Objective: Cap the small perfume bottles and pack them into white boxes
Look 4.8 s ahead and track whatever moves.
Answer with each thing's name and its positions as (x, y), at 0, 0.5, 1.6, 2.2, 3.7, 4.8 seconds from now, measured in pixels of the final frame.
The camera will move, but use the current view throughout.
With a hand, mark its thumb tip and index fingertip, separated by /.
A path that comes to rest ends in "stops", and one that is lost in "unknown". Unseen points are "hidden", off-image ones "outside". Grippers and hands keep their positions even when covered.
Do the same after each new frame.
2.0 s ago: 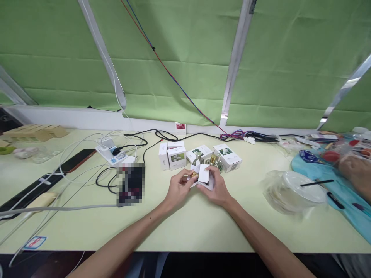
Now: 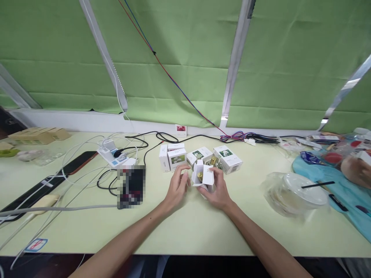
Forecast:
left hand: (188, 172)/(191, 169) (193, 182)/(198, 173) (195, 180)/(202, 175) (194, 183)/(201, 177) (195, 188)/(202, 186) (197, 182)/(198, 180)

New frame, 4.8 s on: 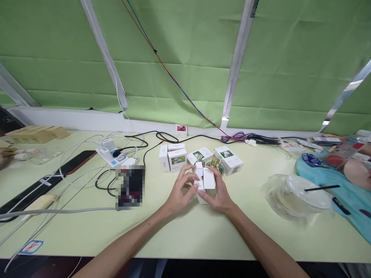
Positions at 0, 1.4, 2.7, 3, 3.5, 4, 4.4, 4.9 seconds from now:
left hand: (198, 184)/(199, 182) (196, 186)/(199, 176) (205, 193)/(204, 173) (204, 193)/(199, 170) (204, 193)/(198, 170) (205, 193)/(199, 171) (205, 193)/(200, 171) (205, 193)/(196, 170)
right hand: (199, 192)/(207, 169) (196, 197)/(209, 167) (207, 184)/(201, 168) (204, 185)/(198, 171) (203, 186)/(198, 170) (203, 186)/(199, 171) (204, 186)/(199, 171) (204, 185)/(200, 168)

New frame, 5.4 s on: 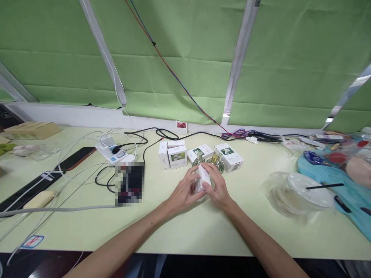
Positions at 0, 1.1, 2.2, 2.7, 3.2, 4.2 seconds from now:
left hand: (203, 191)/(201, 178) (203, 190)/(203, 166) stops

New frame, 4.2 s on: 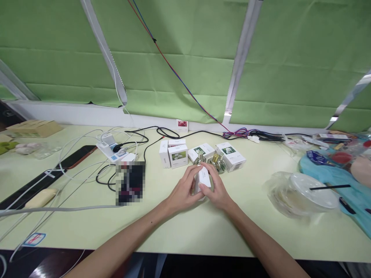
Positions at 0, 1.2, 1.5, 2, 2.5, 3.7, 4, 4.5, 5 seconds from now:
white perfume box: (203, 180) (190, 170) (190, 170) (186, 170) (188, 167) (179, 161) stops
left hand: (203, 189)/(204, 168) (196, 175)/(186, 162) (197, 176)/(187, 163) (190, 170)/(187, 160) (189, 173)/(189, 161) (176, 168)/(181, 153) (177, 168)/(181, 153) (182, 167)/(182, 157) (196, 188)/(199, 194)
right hand: (200, 183)/(201, 164) (202, 184)/(201, 169) (196, 189)/(196, 170) (195, 193)/(192, 174) (200, 186)/(195, 180) (202, 184)/(197, 182) (202, 184)/(197, 182) (212, 172)/(210, 167) (223, 167)/(228, 152)

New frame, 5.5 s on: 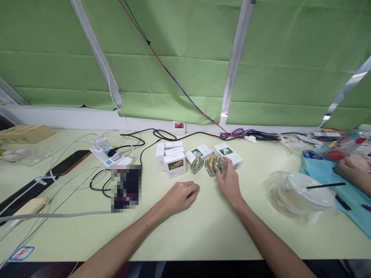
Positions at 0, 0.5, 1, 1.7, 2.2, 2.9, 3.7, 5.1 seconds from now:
small glass perfume bottle: (219, 165) (218, 165) (216, 167) (216, 167) (216, 169) (213, 172) (198, 180) (190, 176)
gold-topped glass perfume bottle: (210, 167) (208, 166) (205, 166) (202, 164) stops
left hand: (194, 191)/(197, 197) (194, 191)/(197, 197) (194, 191)/(197, 197) (196, 190)/(202, 190) (198, 192)/(203, 185) (197, 190)/(201, 182) (196, 186)/(195, 169) (191, 180)/(189, 164)
right hand: (219, 169)/(222, 157) (217, 170)/(222, 157) (211, 171)/(221, 157) (214, 170)/(219, 158) (214, 173)/(217, 160) (211, 176)/(213, 166) (201, 188)/(197, 176) (235, 160)/(234, 157)

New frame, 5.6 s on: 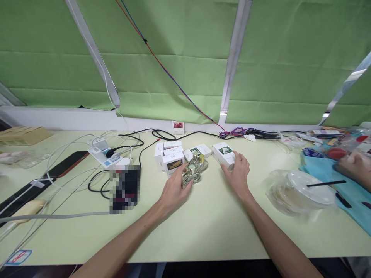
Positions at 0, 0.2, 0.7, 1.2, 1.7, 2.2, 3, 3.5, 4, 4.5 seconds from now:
small glass perfume bottle: (189, 176) (189, 176) (190, 176) (191, 177) (190, 180) hidden hidden (184, 185) (182, 187) hidden
white perfume box: (225, 154) (225, 154) (225, 155) (210, 159) (202, 170) (198, 177) (201, 182) stops
left hand: (191, 180)/(188, 165) (191, 180)/(188, 165) (193, 180)/(190, 167) (189, 176)/(187, 164) (185, 175)/(178, 160) (181, 175)/(173, 166) (184, 183)/(190, 178) (187, 184)/(191, 179) (187, 183)/(190, 178) (185, 183)/(189, 183)
right hand: (224, 164)/(233, 152) (226, 164)/(233, 152) (226, 161)/(234, 151) (227, 167)/(224, 156) (220, 173)/(215, 162) (209, 193)/(208, 166) (199, 210)/(198, 169) (200, 204)/(196, 172) (202, 203)/(197, 172) (203, 201)/(200, 172)

